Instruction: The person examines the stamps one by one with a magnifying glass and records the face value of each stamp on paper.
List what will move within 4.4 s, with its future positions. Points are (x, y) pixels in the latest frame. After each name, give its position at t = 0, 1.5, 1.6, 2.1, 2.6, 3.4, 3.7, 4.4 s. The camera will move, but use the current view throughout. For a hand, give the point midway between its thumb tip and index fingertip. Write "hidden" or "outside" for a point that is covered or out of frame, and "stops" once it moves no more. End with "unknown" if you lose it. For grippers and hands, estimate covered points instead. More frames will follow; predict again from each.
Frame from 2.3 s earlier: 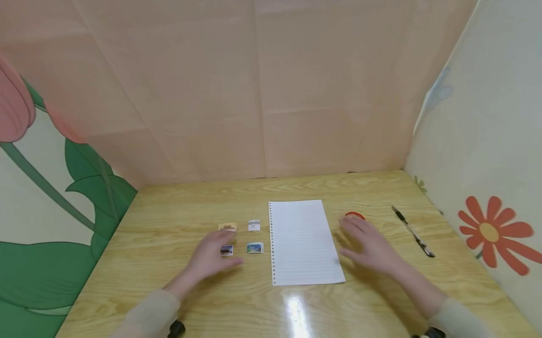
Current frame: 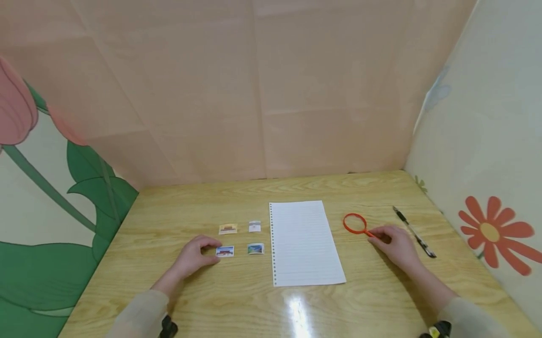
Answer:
red magnifying glass: (357, 224) (256, 242) (250, 243) (228, 249) (225, 249) (224, 250) (241, 243) (328, 220)
right hand: (380, 237) (283, 243) (276, 245) (254, 249) (251, 250) (251, 251) (268, 245) (353, 227)

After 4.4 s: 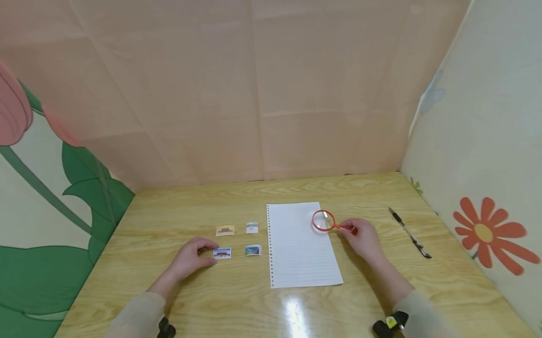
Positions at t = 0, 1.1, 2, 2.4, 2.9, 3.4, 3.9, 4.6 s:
red magnifying glass: (325, 222) (355, 218) stops
black pen: (410, 233) (410, 233) (410, 233) (410, 233) (410, 233) (410, 233) (410, 229) (372, 227)
left hand: (227, 254) (228, 254) (228, 254) (228, 254) (228, 254) (228, 254) (228, 253) (266, 252)
right hand: (350, 229) (380, 225) (405, 216) (407, 218) (408, 220) (410, 221) (410, 221) (372, 223)

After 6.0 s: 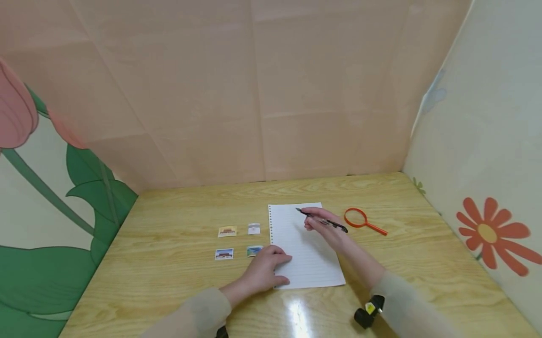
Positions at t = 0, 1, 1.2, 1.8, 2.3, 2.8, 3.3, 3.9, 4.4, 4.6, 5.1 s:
black pen: (322, 220) (302, 216) (301, 217) (300, 217) (299, 219) (299, 220) (302, 217) stops
right hand: (315, 215) (295, 220) (296, 221) (295, 222) (295, 226) (295, 228) (298, 222) stops

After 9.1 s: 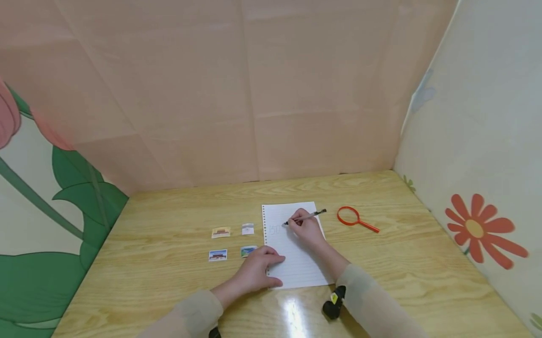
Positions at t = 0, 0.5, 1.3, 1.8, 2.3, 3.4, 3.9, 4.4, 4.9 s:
black pen: (305, 217) (303, 219) (309, 219) (305, 219) (308, 222) (307, 221) (328, 221) (340, 232) (351, 233)
right hand: (301, 222) (301, 222) (305, 223) (301, 224) (305, 227) (301, 226) (317, 220) (338, 217) (347, 218)

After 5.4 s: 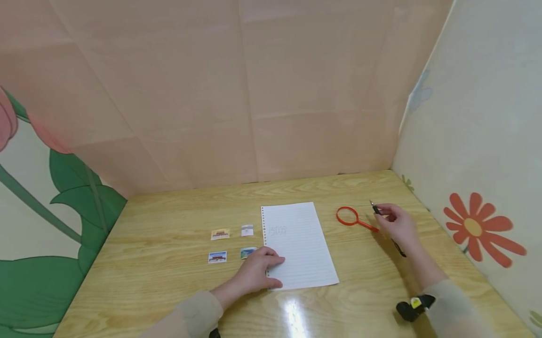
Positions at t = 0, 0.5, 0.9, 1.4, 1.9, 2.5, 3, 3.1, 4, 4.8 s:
red magnifying glass: (349, 217) (349, 217) (349, 217) (349, 217) (349, 217) (349, 217) (349, 217) (349, 217) (348, 219) (298, 228)
black pen: (388, 229) (404, 231) stops
right hand: (386, 212) (404, 214) (405, 216) (404, 217) (399, 214) (375, 217) (371, 220) (371, 221) (370, 223) (322, 231)

